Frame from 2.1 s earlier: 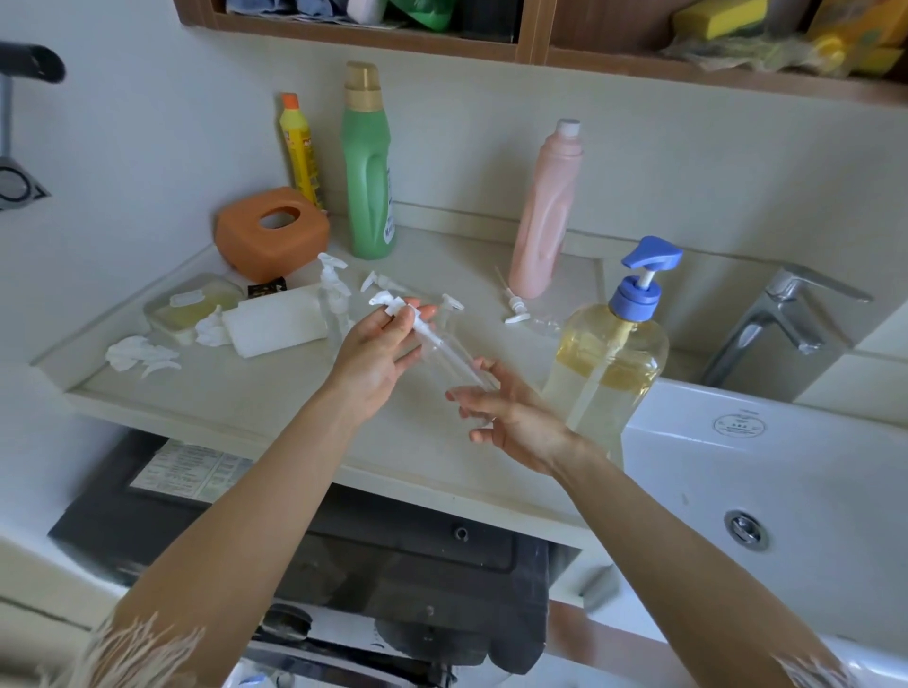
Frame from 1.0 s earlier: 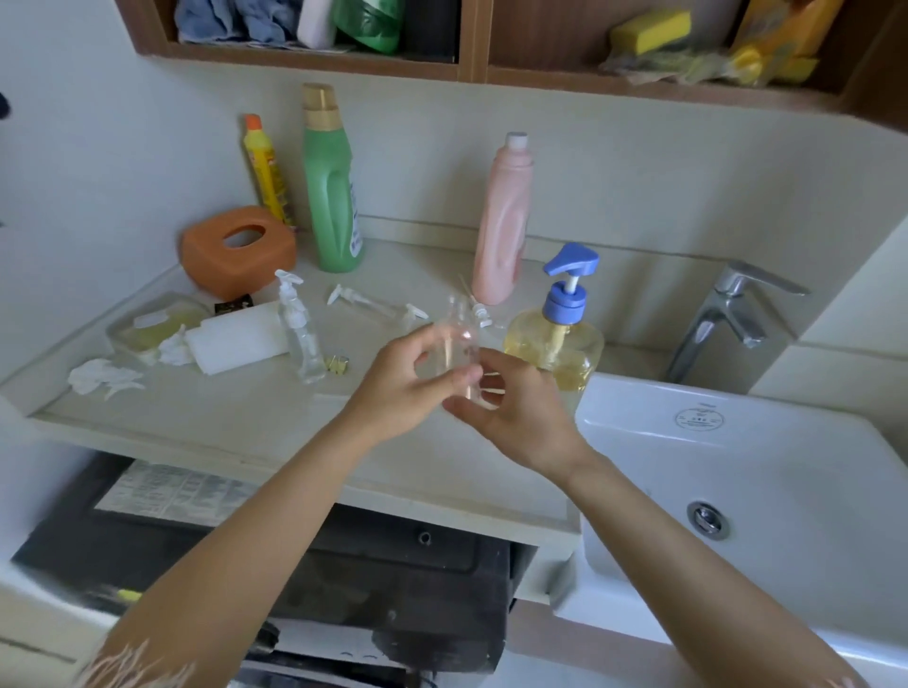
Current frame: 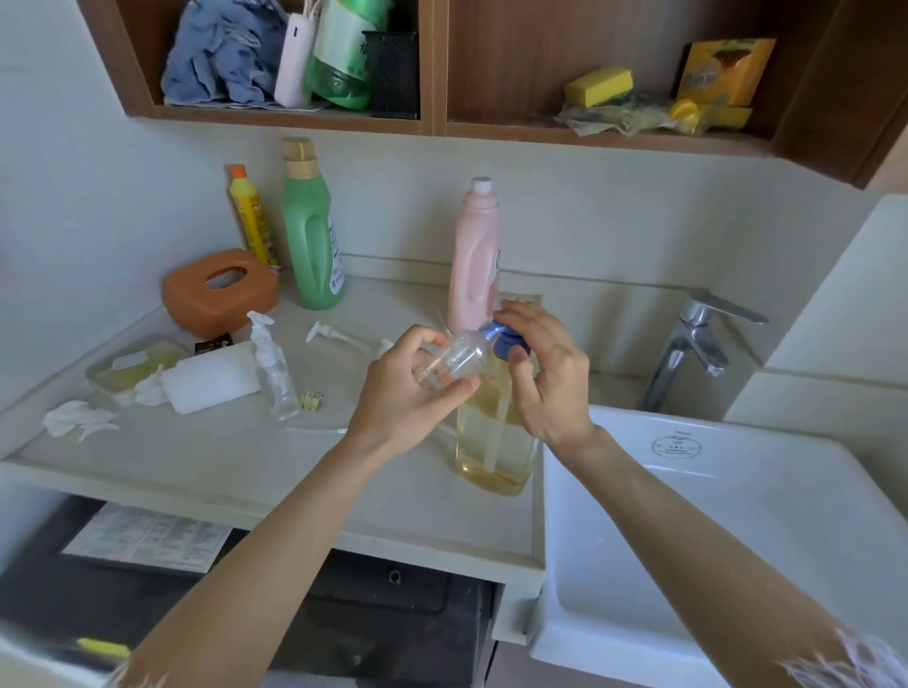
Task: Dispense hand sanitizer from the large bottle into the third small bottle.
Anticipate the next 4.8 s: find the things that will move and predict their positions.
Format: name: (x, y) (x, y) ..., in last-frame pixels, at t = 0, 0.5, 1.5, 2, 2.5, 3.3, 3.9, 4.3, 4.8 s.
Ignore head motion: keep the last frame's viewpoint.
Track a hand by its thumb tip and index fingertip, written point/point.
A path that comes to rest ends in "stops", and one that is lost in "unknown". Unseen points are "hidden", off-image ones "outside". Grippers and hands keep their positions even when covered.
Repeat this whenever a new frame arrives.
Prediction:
small clear plastic bottle: (454, 360) (447, 350) (445, 359) (443, 345) (438, 343) (440, 340) (443, 355) (444, 338) (443, 353)
left hand: (478, 379)/(453, 351) (471, 370)/(456, 329) (463, 379)/(453, 337) (464, 363)/(459, 320) (465, 364)/(455, 320) (466, 364)/(456, 318) (465, 377)/(452, 336) (468, 362)/(459, 316) (470, 373)/(455, 331)
right hand: (520, 342)/(496, 318) (501, 336)/(500, 306) (495, 343)/(492, 322) (497, 329)/(503, 294) (509, 322)/(496, 299) (514, 317)/(497, 301) (507, 346)/(499, 322) (511, 325)/(504, 300) (511, 332)/(496, 319)

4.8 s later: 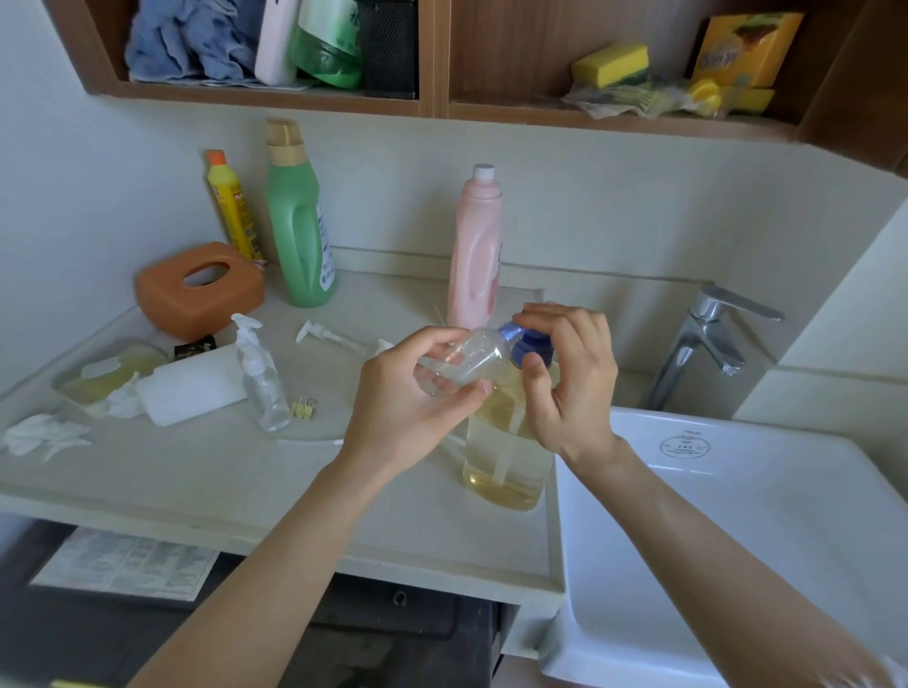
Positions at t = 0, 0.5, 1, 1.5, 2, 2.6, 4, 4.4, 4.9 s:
small clear plastic bottle: (460, 360) (461, 358) (461, 348) (459, 362) (463, 352) (462, 394) (459, 406) (465, 390) (458, 403)
left hand: (491, 383)/(472, 335) (493, 382)/(473, 336) (493, 371)/(477, 324) (490, 387)/(471, 344) (493, 377)/(475, 329) (476, 361)/(500, 358) (479, 367)/(498, 377) (485, 354)/(508, 359) (476, 366)/(496, 371)
right hand: (537, 337)/(518, 321) (525, 340)/(519, 319) (540, 311)/(522, 293) (536, 348)/(513, 326) (538, 332)/(522, 300) (551, 320)/(516, 305) (538, 351)/(508, 331) (549, 317)/(518, 302) (537, 355)/(506, 330)

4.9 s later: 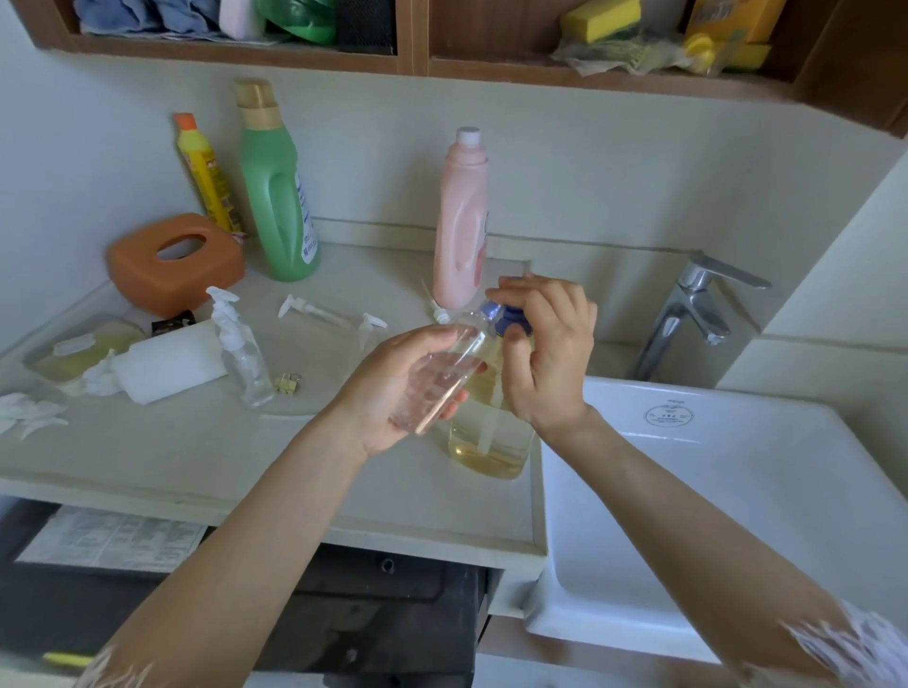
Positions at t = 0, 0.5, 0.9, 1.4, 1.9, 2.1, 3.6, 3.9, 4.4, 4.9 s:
small clear plastic bottle: (441, 376) (453, 362) (447, 384) (457, 365) (451, 373) (451, 365) (449, 382) (420, 362) (386, 299) (440, 357)
left hand: (459, 338)/(481, 344) (465, 324)/(494, 327) (468, 342)/(489, 344) (473, 326)/(492, 325) (469, 331)/(486, 331) (471, 323)/(489, 320) (480, 341)/(491, 343) (454, 355)/(458, 317) (411, 280)/(413, 246) (484, 353)/(468, 304)
right hand: (521, 327)/(490, 301) (531, 293)/(504, 269) (527, 325)/(496, 294) (529, 300)/(509, 270) (515, 311)/(499, 285) (535, 283)/(512, 259) (529, 314)/(504, 292) (550, 285)/(507, 275) (528, 288)/(497, 279) (522, 295)/(502, 272)

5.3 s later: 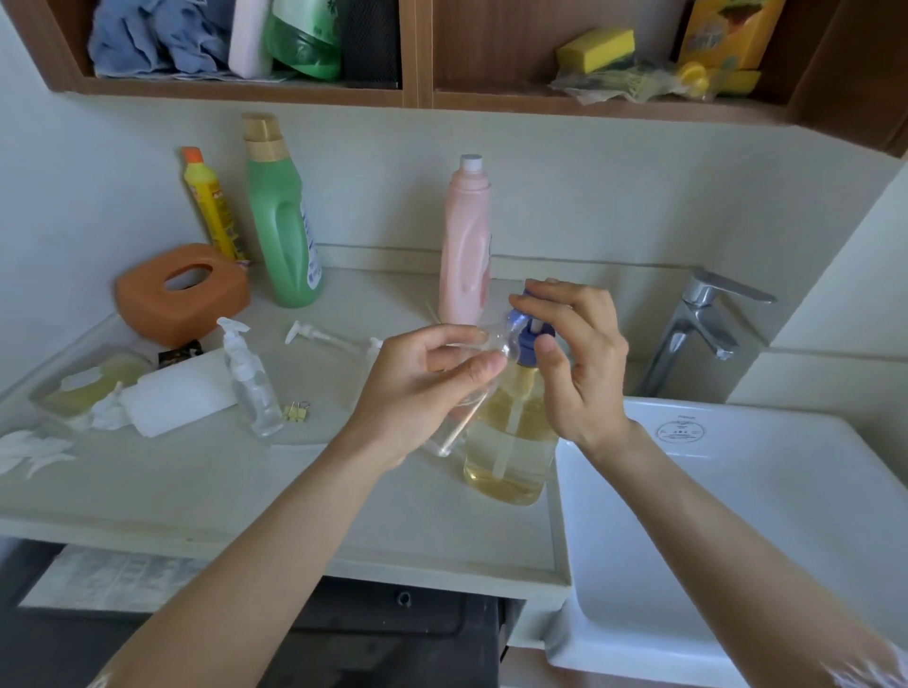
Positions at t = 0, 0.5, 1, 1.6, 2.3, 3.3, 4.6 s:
left hand: (498, 361)/(487, 339) (508, 361)/(475, 338) (487, 352)/(478, 338) (494, 345)/(484, 339) (498, 360)/(490, 351) (506, 355)/(511, 366) (486, 349)/(503, 356)
right hand: (552, 306)/(515, 294) (550, 310)/(517, 293) (547, 322)/(524, 295) (556, 312)/(528, 278) (551, 335)/(514, 319) (551, 333)/(517, 315) (554, 310)/(521, 297)

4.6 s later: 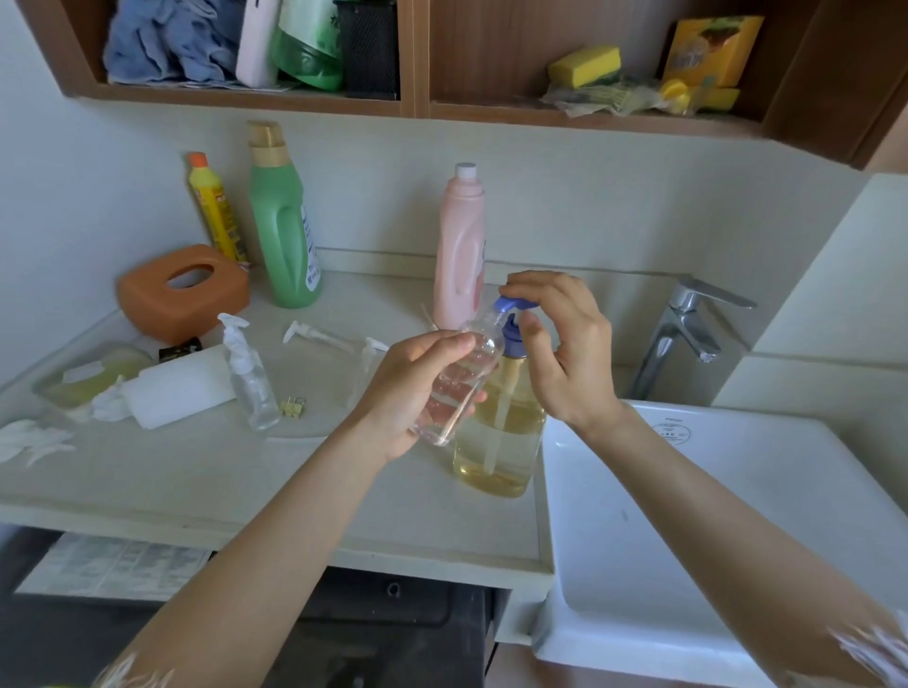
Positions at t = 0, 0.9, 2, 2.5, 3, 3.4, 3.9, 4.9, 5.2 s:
small clear plastic bottle: (458, 383) (454, 378) (369, 309) (369, 288) (433, 379) (455, 377) (454, 381) (452, 383) (455, 373)
left hand: (471, 340)/(488, 349) (475, 336)/(491, 343) (347, 274)/(407, 240) (364, 258)/(400, 224) (448, 354)/(458, 316) (489, 376)/(472, 325) (488, 376)/(478, 340) (489, 375)/(468, 346) (489, 365)/(467, 335)
right hand: (535, 304)/(506, 293) (533, 317)/(505, 293) (530, 322)/(502, 303) (521, 323)/(495, 299) (535, 340)/(502, 297) (538, 331)/(505, 292) (526, 348)/(497, 315) (518, 334)/(498, 317) (533, 303)/(506, 288)

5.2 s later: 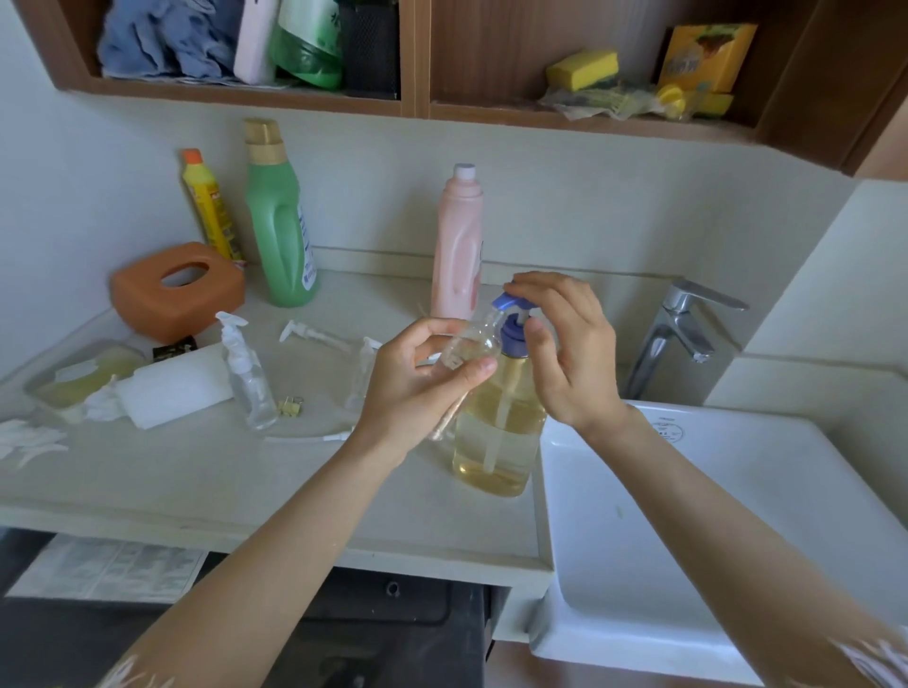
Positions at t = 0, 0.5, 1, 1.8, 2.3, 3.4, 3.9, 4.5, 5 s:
left hand: (492, 363)/(471, 334) (495, 359)/(478, 330) (488, 361)/(475, 324) (490, 356)/(477, 324) (490, 364)/(476, 333) (480, 376)/(466, 327) (496, 361)/(475, 318) (494, 369)/(489, 345) (501, 362)/(483, 334)
right hand: (538, 302)/(509, 287) (518, 326)/(506, 309) (523, 315)/(507, 290) (527, 309)/(505, 289) (520, 317)/(503, 304) (520, 336)/(500, 311) (536, 303)/(508, 289) (534, 316)/(500, 299) (527, 324)/(505, 297)

